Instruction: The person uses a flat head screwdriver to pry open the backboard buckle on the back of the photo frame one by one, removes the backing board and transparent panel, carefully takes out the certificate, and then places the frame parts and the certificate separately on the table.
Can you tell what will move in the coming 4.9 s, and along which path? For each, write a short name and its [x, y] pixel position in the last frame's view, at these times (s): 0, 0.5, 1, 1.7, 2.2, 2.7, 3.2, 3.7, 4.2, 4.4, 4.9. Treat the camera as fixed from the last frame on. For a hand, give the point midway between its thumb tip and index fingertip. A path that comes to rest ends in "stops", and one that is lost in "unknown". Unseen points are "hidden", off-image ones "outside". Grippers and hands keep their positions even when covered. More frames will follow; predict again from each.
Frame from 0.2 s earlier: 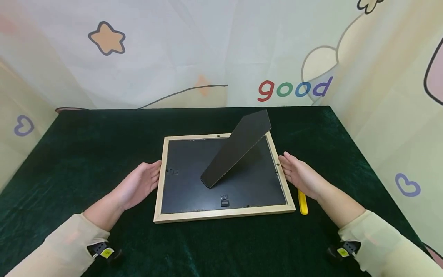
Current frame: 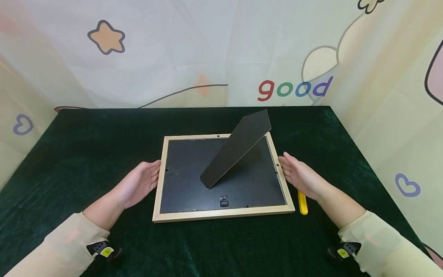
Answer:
yellow-handled screwdriver: [302, 197] [302, 197] [302, 197] [302, 197] [302, 197] [302, 197] [303, 195] [296, 172] [250, 168] [235, 167] [211, 163]
left hand: [166, 159] [175, 147] [205, 152] [214, 158] [219, 163] [223, 173] [220, 178] [183, 178] [173, 180] stops
right hand: [279, 153] [273, 158] [269, 164] [271, 164] [274, 163] [290, 172] [291, 176] [287, 162] [246, 168] [234, 167] [212, 165]

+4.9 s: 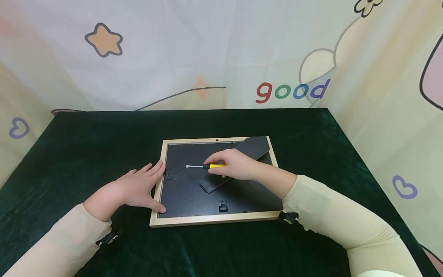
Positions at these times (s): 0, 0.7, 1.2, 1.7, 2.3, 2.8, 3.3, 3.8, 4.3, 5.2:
yellow-handled screwdriver: [210, 166] [192, 170] [186, 171] [184, 173] [184, 172] [183, 171] [168, 173] [169, 170] [170, 167] [249, 171]
right hand: [211, 168] [194, 170] [189, 171] [187, 173] [186, 171] [185, 170] [174, 166] [162, 164] [175, 166] [247, 154]

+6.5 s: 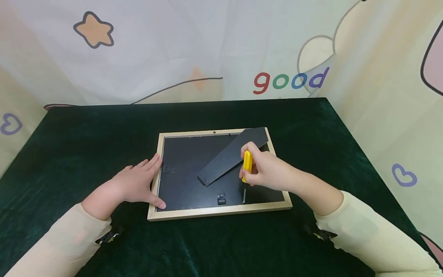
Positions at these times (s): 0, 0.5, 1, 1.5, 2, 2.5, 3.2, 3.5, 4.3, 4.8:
yellow-handled screwdriver: [246, 176] [253, 187] [268, 162] [258, 151] [250, 152] [244, 156] [275, 150] [282, 150] [252, 140] [242, 143]
right hand: [243, 166] [252, 180] [263, 155] [253, 153] [247, 156] [245, 158] [267, 141] [275, 138] [254, 146] [243, 147]

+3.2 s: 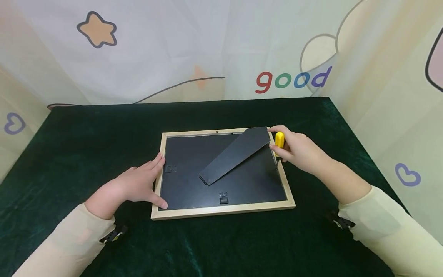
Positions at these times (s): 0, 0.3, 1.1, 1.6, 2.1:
yellow-handled screwdriver: [278, 149] [285, 149] [255, 140] [244, 142] hidden
right hand: [270, 140] [278, 138] [257, 145] [246, 147] unknown

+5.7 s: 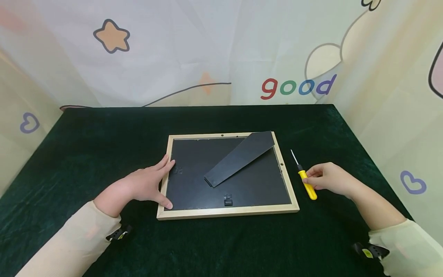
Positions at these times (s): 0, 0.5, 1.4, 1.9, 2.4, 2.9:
yellow-handled screwdriver: [303, 175] [307, 183] stops
left hand: [180, 179] [181, 179] [180, 180] [180, 178] [177, 165] unknown
right hand: [300, 178] [302, 184] [288, 159] [266, 136] [263, 134] unknown

